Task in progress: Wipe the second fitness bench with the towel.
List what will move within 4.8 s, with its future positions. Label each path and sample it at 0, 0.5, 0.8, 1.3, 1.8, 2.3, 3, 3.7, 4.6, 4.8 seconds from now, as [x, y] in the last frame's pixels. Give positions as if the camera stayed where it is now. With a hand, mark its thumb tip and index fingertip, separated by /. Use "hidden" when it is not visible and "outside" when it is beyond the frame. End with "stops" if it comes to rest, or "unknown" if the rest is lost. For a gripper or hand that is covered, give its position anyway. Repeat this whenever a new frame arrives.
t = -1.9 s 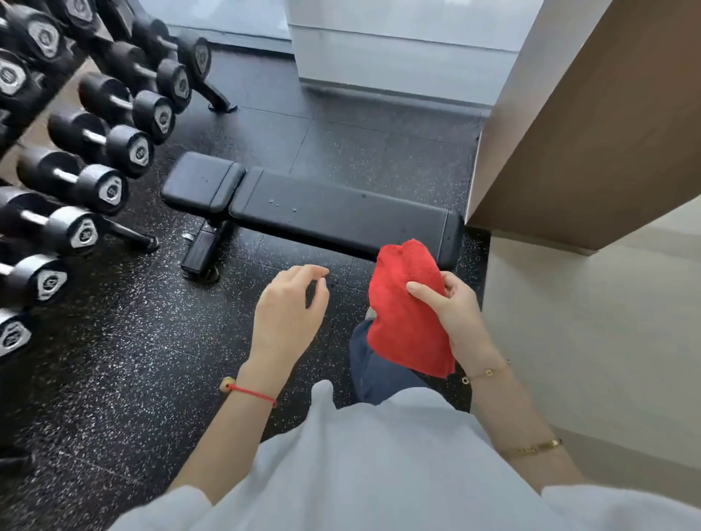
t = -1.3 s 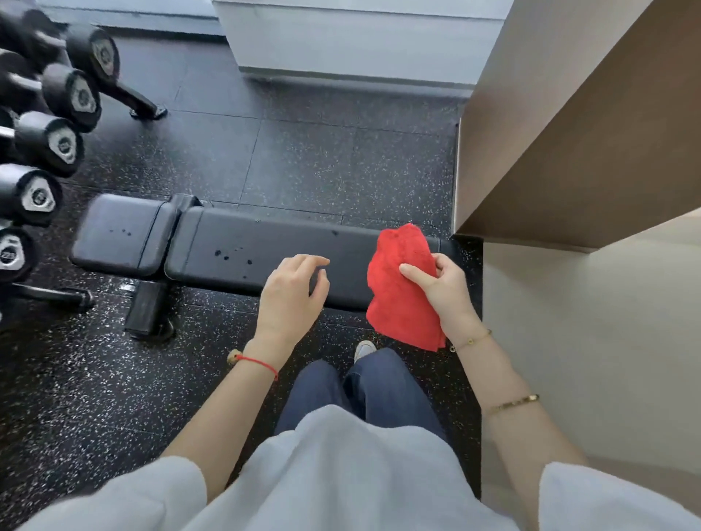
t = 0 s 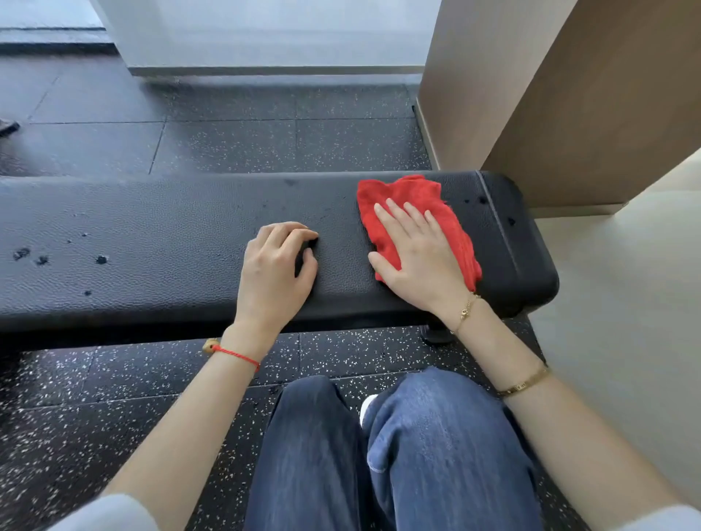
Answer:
red towel: [416, 232] [386, 232] [458, 223] [472, 231] [455, 249] [471, 238] [436, 253] [433, 247] [518, 246] [515, 262]
right hand: [372, 255]/[376, 207] [350, 256]/[343, 213] [426, 231]/[421, 197] [441, 240]/[437, 204] [427, 268]/[416, 227] [437, 253]/[431, 214] [415, 275]/[394, 234] [413, 269]/[391, 229] [488, 250]/[488, 214] [489, 274]/[483, 235]

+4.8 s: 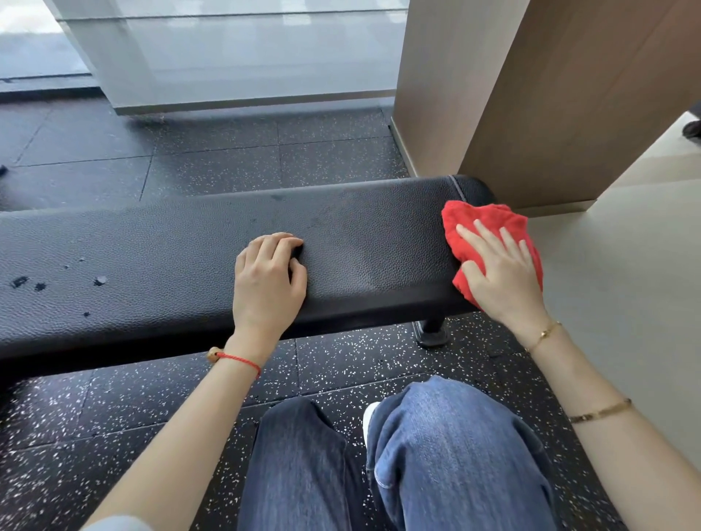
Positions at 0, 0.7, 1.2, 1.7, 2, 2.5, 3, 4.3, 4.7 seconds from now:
red towel: [491, 252] [452, 196] [434, 218] [377, 246] [317, 216] [314, 210] [309, 220] [300, 217] [348, 219]
left hand: [289, 263]/[295, 249] [289, 262]/[294, 248] [293, 260]/[295, 249] [235, 269]/[232, 250] [204, 269]/[201, 253] stops
right hand: [468, 265]/[460, 231] [421, 194]/[414, 172] [410, 226]/[396, 198] [361, 267]/[333, 236] [289, 226]/[271, 199] [283, 219]/[266, 191] [284, 234]/[262, 206] [266, 230]/[251, 198] [321, 232]/[306, 201]

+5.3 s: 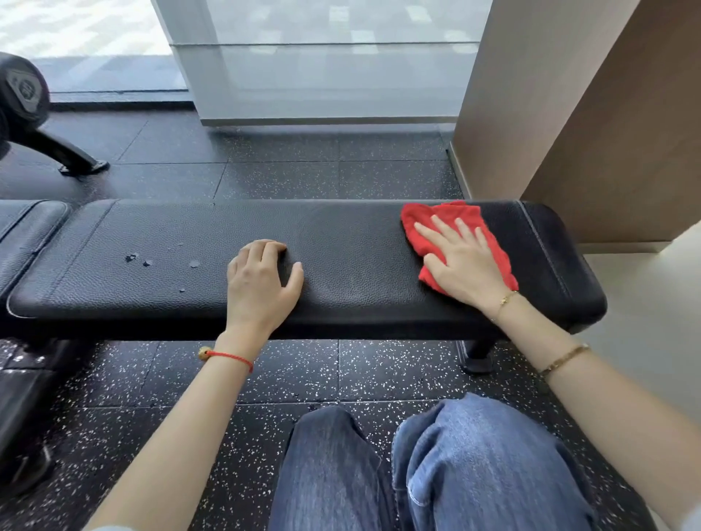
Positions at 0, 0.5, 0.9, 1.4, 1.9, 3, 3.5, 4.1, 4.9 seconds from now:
red towel: [457, 247] [498, 259] [458, 262] [520, 232] [537, 250] [444, 252] [409, 232] [362, 231] [251, 261]
left hand: [293, 266]/[282, 252] [358, 264]/[352, 247] [357, 265]/[351, 247] [356, 265]/[350, 247] [357, 265]/[350, 246] [356, 265]/[351, 247] [355, 264]/[352, 244] [317, 263]/[320, 249] [107, 252]/[115, 235]
right hand: [427, 255]/[418, 223] [469, 267]/[461, 233] [430, 279]/[415, 244] [486, 225]/[486, 203] [509, 249]/[501, 223] [419, 265]/[402, 234] [383, 247]/[363, 220] [334, 237]/[317, 212] [229, 272]/[216, 239]

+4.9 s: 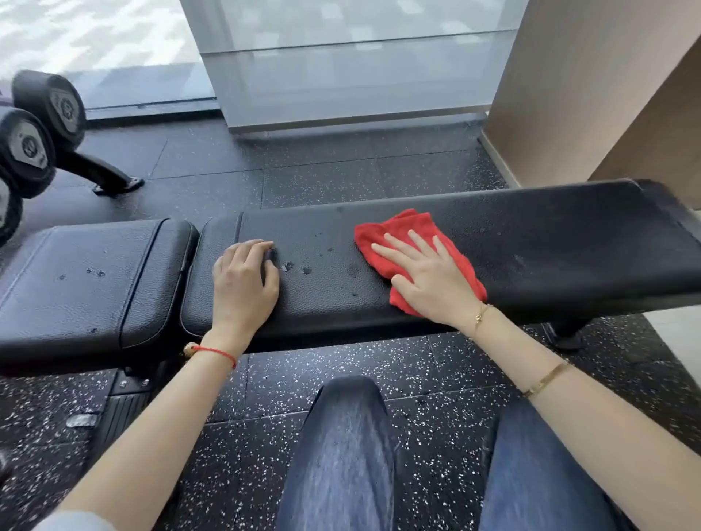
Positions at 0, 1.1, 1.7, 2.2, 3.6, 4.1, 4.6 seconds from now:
red towel: [417, 261] [370, 251] [411, 255] [444, 267] [353, 236] [337, 260] [324, 267]
left hand: [267, 266]/[268, 248] [265, 268]/[268, 248] [266, 269]/[267, 247] [268, 270]/[267, 249] [236, 271]/[238, 253] [227, 284]/[229, 262] [229, 284]/[230, 263]
right hand: [396, 274]/[375, 243] [355, 267]/[331, 241] [389, 268]/[373, 236] [423, 280]/[406, 246] [326, 244]/[310, 221] [318, 276]/[294, 251] [304, 291]/[279, 264]

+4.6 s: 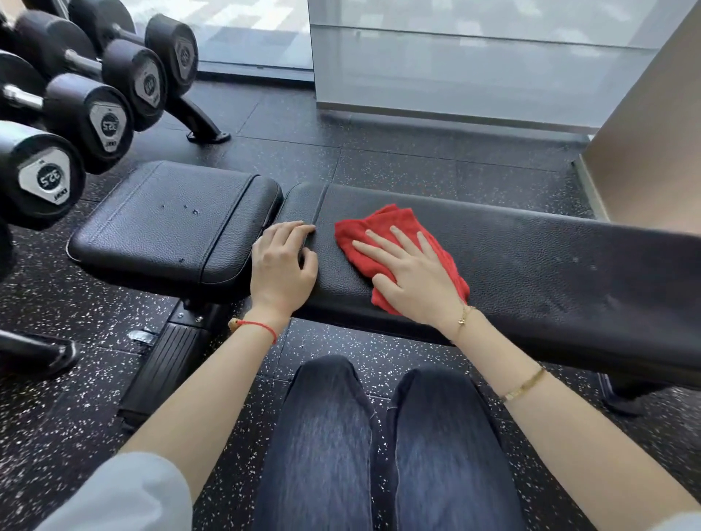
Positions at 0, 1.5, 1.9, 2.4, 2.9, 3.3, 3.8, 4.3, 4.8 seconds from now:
red towel: [400, 257] [474, 245] [458, 270] [480, 264] [527, 250] [553, 285] [497, 274] [509, 234] [632, 291]
left hand: [305, 251]/[309, 231] [306, 251]/[310, 231] [305, 252]/[309, 232] [311, 245]/[311, 233] [392, 255]/[393, 246] stops
right hand: [376, 275]/[356, 243] [439, 242]/[435, 214] [429, 278]/[417, 243] [446, 270]/[436, 237] [492, 245]/[487, 217] [524, 290]/[508, 254] [465, 283]/[451, 248] [477, 226]/[468, 202] [594, 283]/[587, 251]

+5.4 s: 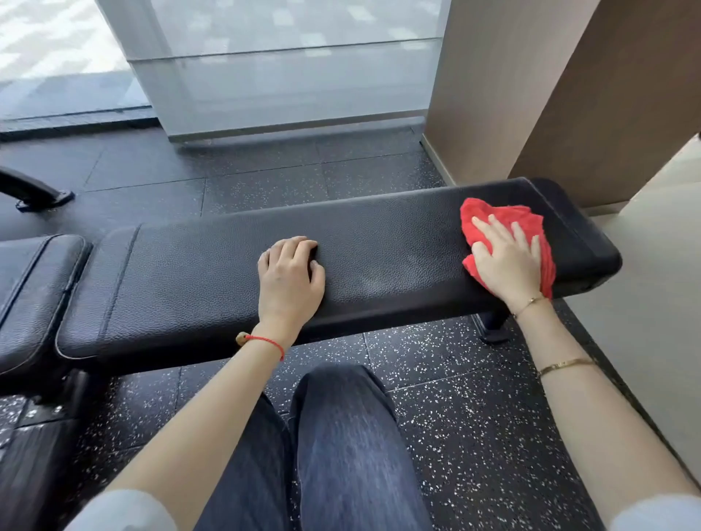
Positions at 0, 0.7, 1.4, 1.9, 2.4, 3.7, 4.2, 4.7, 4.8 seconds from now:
red towel: [507, 246] [402, 225] [156, 273] [48, 291] [0, 269] outside outside outside outside
left hand: [312, 265]/[311, 248] [307, 265]/[309, 248] [43, 322]/[46, 295] outside outside outside outside stops
right hand: [479, 246]/[475, 221] [375, 231]/[360, 208] [117, 297]/[98, 267] [6, 307]/outside outside outside outside outside outside

